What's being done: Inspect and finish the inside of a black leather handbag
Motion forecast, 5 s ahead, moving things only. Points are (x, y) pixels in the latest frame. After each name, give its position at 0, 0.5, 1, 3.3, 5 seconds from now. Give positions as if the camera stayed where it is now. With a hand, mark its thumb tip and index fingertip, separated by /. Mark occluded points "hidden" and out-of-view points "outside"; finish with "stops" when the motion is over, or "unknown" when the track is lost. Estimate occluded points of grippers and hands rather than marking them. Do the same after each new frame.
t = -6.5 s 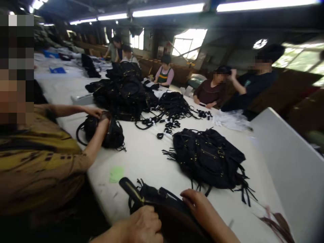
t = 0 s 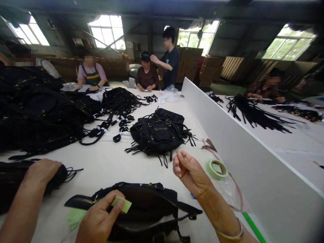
black leather handbag: (139, 211) (139, 211) (127, 222) (137, 223) (138, 219)
small green paper tag: (122, 204) (121, 224) outside (148, 240) (151, 235)
thin plastic tag fastener: (177, 155) (155, 167) (149, 233) hidden hidden
right hand: (179, 155)/(179, 157) (157, 168)/(161, 168) (163, 226)/(157, 232) (174, 233)/(169, 242) (168, 228)/(163, 231)

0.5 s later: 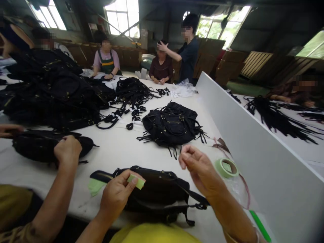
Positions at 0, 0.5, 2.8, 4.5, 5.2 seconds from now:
black leather handbag: (152, 194) (145, 197) (150, 200) (151, 198) (151, 195)
small green paper tag: (143, 197) (142, 216) (162, 215) (164, 211) hidden
thin plastic tag fastener: (181, 153) (166, 209) hidden hidden hidden
right hand: (184, 153)/(185, 155) (179, 206)/(173, 209) (186, 214)/(181, 220) (180, 209)/(175, 211) (178, 205)/(173, 206)

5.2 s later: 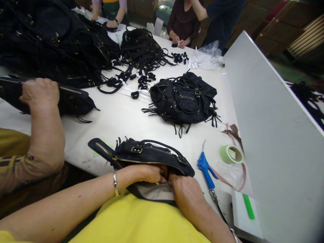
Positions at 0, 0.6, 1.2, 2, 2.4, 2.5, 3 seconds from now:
left hand: (165, 183)/(167, 181) (162, 175)/(164, 173) unknown
right hand: (179, 181)/(173, 180) (181, 180)/(172, 179) (187, 179)/(178, 174) (187, 186)/(179, 188) (178, 181)/(171, 182) (172, 179)/(165, 182) (165, 180)/(159, 174)

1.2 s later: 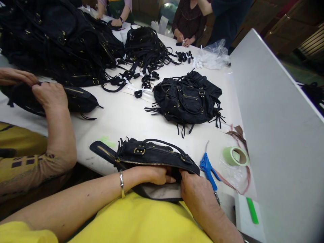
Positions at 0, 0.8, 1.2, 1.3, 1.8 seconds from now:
right hand: (189, 180)/(181, 175) (189, 187)/(180, 189) (180, 181)/(173, 182) (174, 179)/(167, 182) (167, 180)/(161, 174)

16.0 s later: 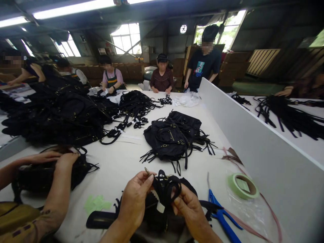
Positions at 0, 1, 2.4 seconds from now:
black leather handbag: (159, 216) (155, 202) (159, 196)
black shoulder strap with white wrap: (161, 192) (150, 234) (171, 206)
left hand: (154, 176)/(154, 175) (160, 219)/(159, 233) (168, 196)/(171, 198)
right hand: (173, 195)/(172, 198) (175, 196)/(173, 201) (188, 199)/(184, 202)

